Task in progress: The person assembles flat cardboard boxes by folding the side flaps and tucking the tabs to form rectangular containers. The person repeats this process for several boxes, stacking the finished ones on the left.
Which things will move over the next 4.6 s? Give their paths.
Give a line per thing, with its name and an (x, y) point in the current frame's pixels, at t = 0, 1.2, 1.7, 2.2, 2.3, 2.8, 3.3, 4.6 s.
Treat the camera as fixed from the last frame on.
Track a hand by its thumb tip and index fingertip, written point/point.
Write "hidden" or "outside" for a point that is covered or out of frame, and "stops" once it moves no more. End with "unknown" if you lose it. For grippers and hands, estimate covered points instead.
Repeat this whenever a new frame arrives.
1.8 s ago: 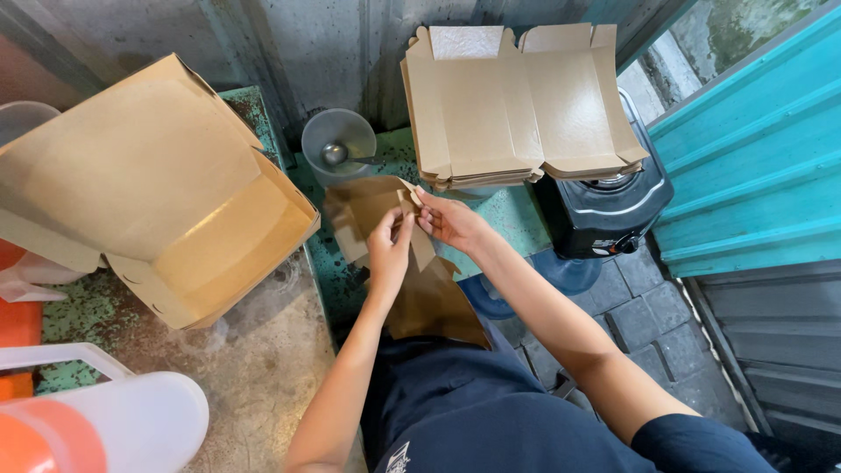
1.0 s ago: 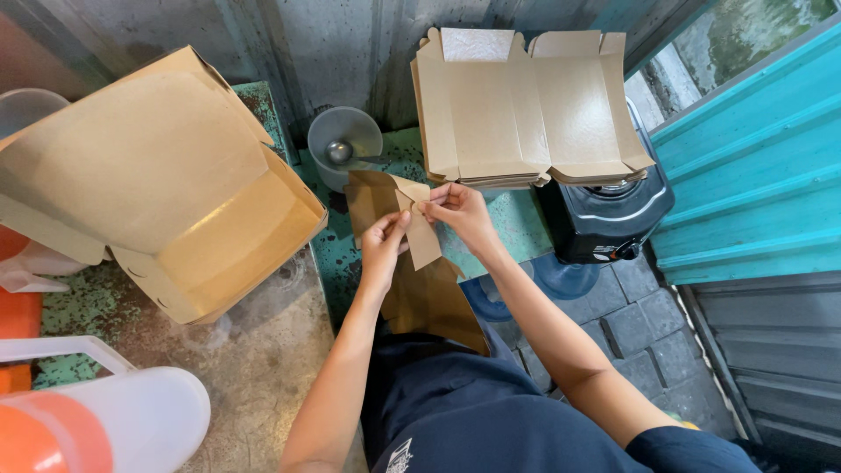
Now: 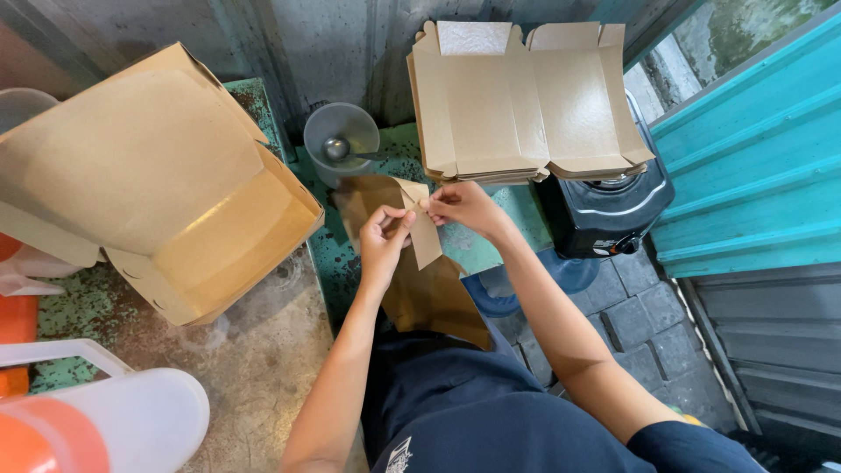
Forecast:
left hand: (410, 214)/(405, 220) (404, 211)/(392, 213) (399, 215)/(394, 206) (410, 229)/(411, 227) (411, 232)/(412, 229) (418, 239)/(415, 235) (424, 239)/(422, 233) (431, 240)/(424, 249)
right hand: (425, 203)/(428, 209) (428, 202)/(424, 207) (438, 255)/(436, 249) (429, 225)/(431, 226) (429, 224)/(429, 224) (436, 231)/(439, 227) stops

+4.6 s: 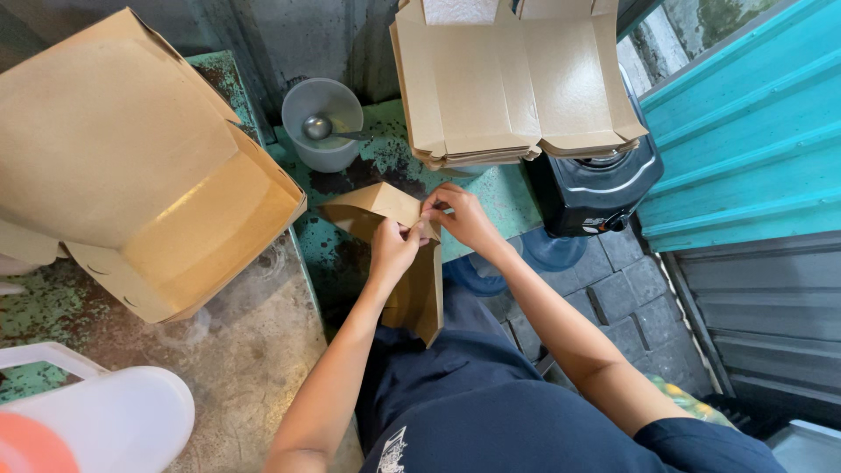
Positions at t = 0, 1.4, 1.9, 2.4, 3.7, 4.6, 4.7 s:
brown cardboard box blank: (405, 247) (398, 227) (389, 205) stops
left hand: (420, 222)/(413, 231) (379, 202)/(396, 210) (420, 223)/(428, 223) (425, 231)/(426, 233) (431, 237)/(427, 228) (436, 245)/(425, 218) (433, 252)/(423, 225)
right hand: (427, 211)/(428, 206) (473, 273)/(461, 249) (439, 248)/(439, 238) (444, 243)/(442, 240) (447, 236)/(451, 235) (446, 242)/(454, 241) (441, 248)/(449, 246)

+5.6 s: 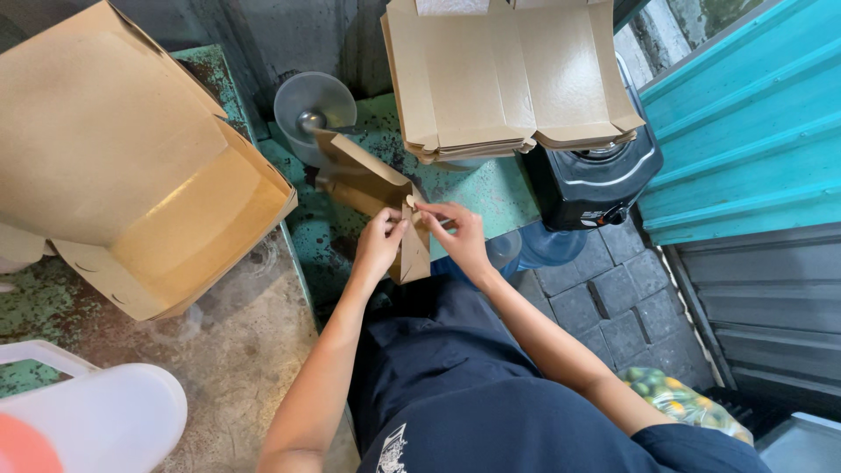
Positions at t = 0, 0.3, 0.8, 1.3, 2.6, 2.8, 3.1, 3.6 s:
brown cardboard box blank: (384, 200) (384, 198) (389, 211) (390, 212) stops
left hand: (407, 222)/(403, 219) (410, 223)/(404, 218) (407, 225)/(400, 233) (409, 226)/(402, 231) (424, 228)/(419, 232) stops
right hand: (427, 217)/(422, 203) (434, 204)/(430, 205) (425, 230)/(442, 219) (429, 227)/(445, 220) (445, 228)/(466, 221) (444, 229)/(465, 223) stops

